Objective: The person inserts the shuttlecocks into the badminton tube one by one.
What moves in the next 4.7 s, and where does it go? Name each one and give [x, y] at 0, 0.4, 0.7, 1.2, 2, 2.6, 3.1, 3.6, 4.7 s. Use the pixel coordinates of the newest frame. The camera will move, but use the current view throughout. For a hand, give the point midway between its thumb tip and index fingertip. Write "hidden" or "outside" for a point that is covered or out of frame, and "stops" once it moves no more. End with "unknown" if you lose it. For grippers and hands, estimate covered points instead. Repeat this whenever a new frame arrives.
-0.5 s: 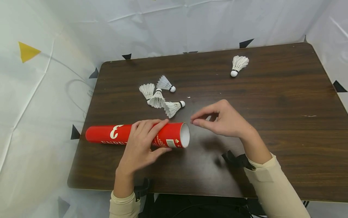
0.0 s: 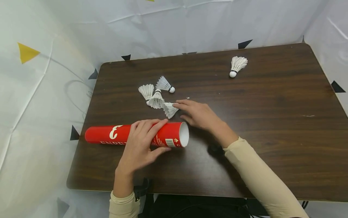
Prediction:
white feather shuttlecock: [172, 109] [171, 110] [175, 107] [183, 100] [208, 108] [182, 132] [183, 129] hidden hidden
right hand: [179, 111] [173, 114] [179, 111] [190, 104] [213, 117] [183, 142] [180, 141] [176, 136] [188, 117]

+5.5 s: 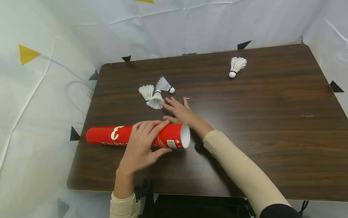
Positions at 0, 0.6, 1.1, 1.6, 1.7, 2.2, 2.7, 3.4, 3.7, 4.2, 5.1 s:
white feather shuttlecock: [157, 101] [173, 103] [197, 101] [204, 113] [203, 116] [186, 133] [186, 129] hidden hidden hidden hidden
right hand: [165, 111] [180, 107] [204, 107] [214, 116] [214, 120] [192, 140] [182, 140] [176, 139] [176, 139] [178, 141] [183, 103]

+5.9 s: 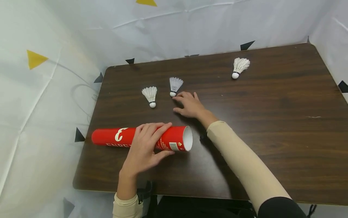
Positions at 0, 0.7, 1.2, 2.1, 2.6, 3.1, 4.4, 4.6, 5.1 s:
white plastic shuttlecock: [175, 86] [165, 91] [165, 91] [165, 91] [165, 91] [131, 107] [199, 121] [210, 116] [198, 133]
right hand: [175, 105] [176, 97] [176, 106] [163, 144] [150, 122] [145, 123] [201, 123] [213, 121] [204, 136]

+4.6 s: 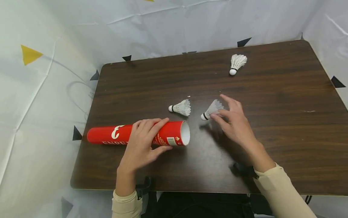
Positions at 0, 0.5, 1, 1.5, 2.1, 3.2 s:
white plastic shuttlecock: [213, 110] [204, 125] [186, 130] hidden hidden hidden
right hand: [212, 117] [205, 131] [183, 141] [180, 139] [178, 140] unknown

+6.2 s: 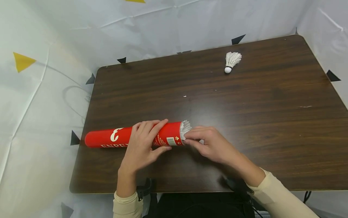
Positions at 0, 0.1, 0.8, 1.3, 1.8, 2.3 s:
right hand: [184, 141] [183, 141] [183, 140] [180, 139] [183, 141] [196, 121]

